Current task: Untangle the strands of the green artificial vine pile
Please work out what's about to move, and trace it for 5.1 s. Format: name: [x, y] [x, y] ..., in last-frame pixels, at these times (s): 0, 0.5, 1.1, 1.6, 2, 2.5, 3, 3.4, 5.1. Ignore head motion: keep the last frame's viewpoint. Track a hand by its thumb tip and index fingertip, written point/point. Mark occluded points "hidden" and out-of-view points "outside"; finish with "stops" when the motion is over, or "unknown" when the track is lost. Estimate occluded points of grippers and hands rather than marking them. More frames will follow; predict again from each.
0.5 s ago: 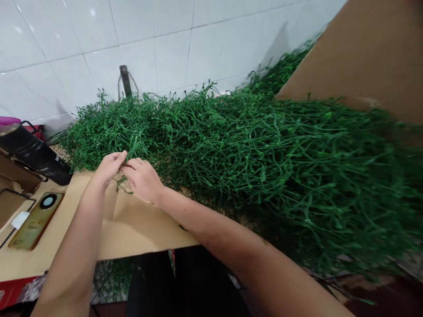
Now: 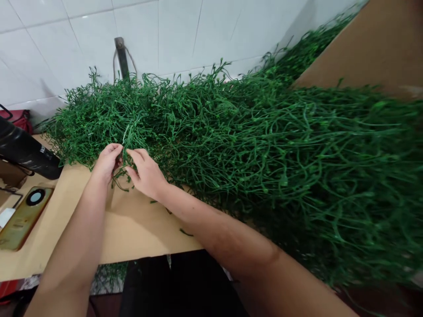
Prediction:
green artificial vine bunch: [127, 143] [131, 145] [139, 140] [136, 146] [135, 145] [135, 147] [135, 148] [132, 150] [136, 149]
left hand: [122, 147]/[120, 148] [129, 152]/[126, 153] [118, 147]/[118, 148] [138, 149]/[138, 146] [132, 146]/[132, 149] [128, 146]/[132, 150] [139, 149]/[136, 154] [133, 150]/[132, 153] [139, 148]/[138, 148]
right hand: [128, 167]/[125, 152] [140, 144]/[141, 139] [160, 131]/[159, 129] [143, 150]/[140, 150] [138, 150]/[144, 152] [144, 142]/[145, 154] [135, 162]/[142, 168] [134, 163]/[144, 168] [150, 141]/[160, 134]

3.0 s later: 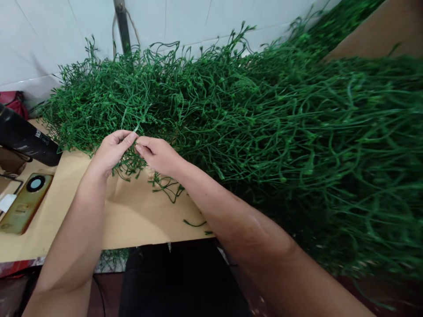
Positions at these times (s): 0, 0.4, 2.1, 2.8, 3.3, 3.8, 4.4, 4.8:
green artificial vine bunch: [135, 132] [133, 134] [138, 133] [136, 132] [135, 133] [122, 135] [133, 131] [136, 131]
left hand: [140, 133]/[137, 139] [134, 135]/[133, 138] [140, 131]/[139, 133] [137, 127]/[136, 131] [139, 133]/[138, 135] [113, 116]/[116, 126] [126, 124]/[132, 124] [138, 125]/[140, 128]
right hand: [136, 147]/[144, 155] [135, 149]/[146, 154] [153, 123]/[164, 115] [137, 139]/[146, 150] [136, 144]/[140, 153] [119, 173]/[122, 181] [190, 97]/[171, 108] [132, 145]/[138, 143]

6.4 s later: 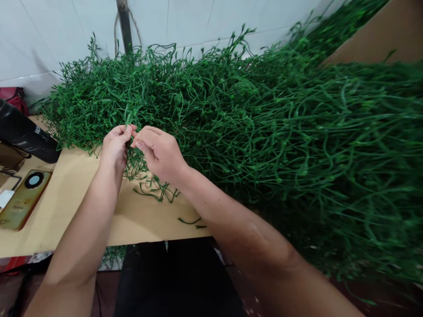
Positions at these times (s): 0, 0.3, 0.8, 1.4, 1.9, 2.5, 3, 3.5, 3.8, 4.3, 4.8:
green artificial vine bunch: [133, 133] [117, 137] [136, 135] [118, 139] [121, 137] [134, 137] [134, 137] [126, 143] [106, 142] [130, 144] [130, 146]
left hand: [131, 128]/[131, 131] [110, 124]/[113, 127] [133, 127]/[137, 130] [110, 133]/[108, 131] [110, 122]/[113, 126] [131, 126]/[134, 130] [131, 122]/[132, 127] [117, 122]/[117, 127] [92, 130]/[93, 131] [113, 123]/[116, 126] [112, 124]/[117, 127]
right hand: [138, 143]/[136, 155] [125, 165]/[133, 176] [134, 149]/[143, 150] [119, 182]/[129, 187] [192, 112]/[197, 107] [134, 153]/[135, 149] [134, 152]/[139, 157] [133, 150]/[135, 160] [122, 190]/[123, 190] [127, 162]/[135, 153] [127, 162]/[136, 156]

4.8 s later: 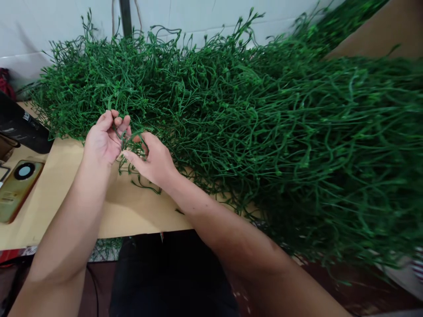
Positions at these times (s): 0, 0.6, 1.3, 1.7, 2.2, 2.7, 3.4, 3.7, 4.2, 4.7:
left hand: [109, 112]/[114, 115] [111, 112]/[113, 116] [118, 118]/[117, 121] [121, 124]/[120, 123] [123, 122]/[124, 123] [123, 120]/[123, 123] [114, 115]/[114, 118] [119, 118]/[121, 120] [128, 121]/[125, 122] [109, 112]/[107, 118]
right hand: [124, 153]/[134, 147] [140, 136]/[140, 147] [136, 151]/[133, 155] [137, 160]/[133, 162] [147, 150]/[143, 156] [145, 161]/[143, 170] [189, 129]/[200, 101] [135, 147]/[138, 142] [136, 155]/[135, 162] [167, 167]/[166, 175]

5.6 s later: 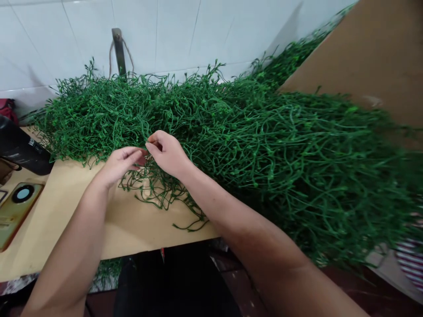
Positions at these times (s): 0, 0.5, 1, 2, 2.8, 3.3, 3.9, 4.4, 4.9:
green artificial vine bunch: [142, 148] [134, 149] [138, 151] [135, 153] [125, 151] [142, 153] [114, 153] [141, 156] [140, 156]
left hand: [146, 153]/[147, 156] [136, 143]/[134, 146] [146, 161]/[138, 160] [134, 147]/[132, 149] [125, 143]/[120, 147] [148, 148]/[140, 155] [103, 134]/[101, 148] [143, 148]/[138, 157] [140, 149]/[137, 156]
right hand: [147, 145]/[146, 147] [129, 168]/[138, 174] [136, 153]/[148, 159] [138, 158]/[153, 172] [154, 148]/[159, 145] [146, 156]/[150, 162] [129, 189]/[132, 195] [136, 167]/[144, 164] [141, 159]/[148, 164]

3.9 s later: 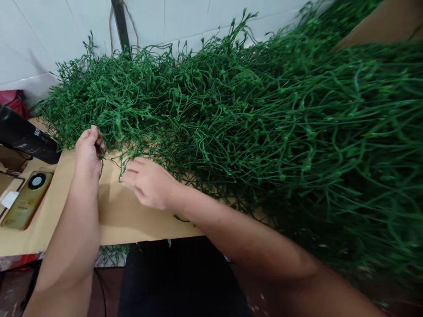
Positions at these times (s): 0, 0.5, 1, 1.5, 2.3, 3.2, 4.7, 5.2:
green artificial vine bunch: [112, 141] [141, 143] [139, 144] [141, 143] [117, 145] [146, 140] [144, 145] [142, 144]
left hand: [100, 121]/[99, 136] [143, 135]/[138, 144] [140, 136]/[137, 143] [141, 136]/[137, 144] [103, 124]/[104, 135] [141, 135]/[141, 142] [147, 138]/[141, 146] [140, 134]/[138, 141]
right hand: [128, 179]/[132, 185] [135, 156]/[144, 152] [141, 147]/[149, 152] [143, 150]/[146, 155] [139, 169]/[151, 175] [152, 139]/[154, 143] [141, 147]/[146, 147] [143, 146]/[158, 153]

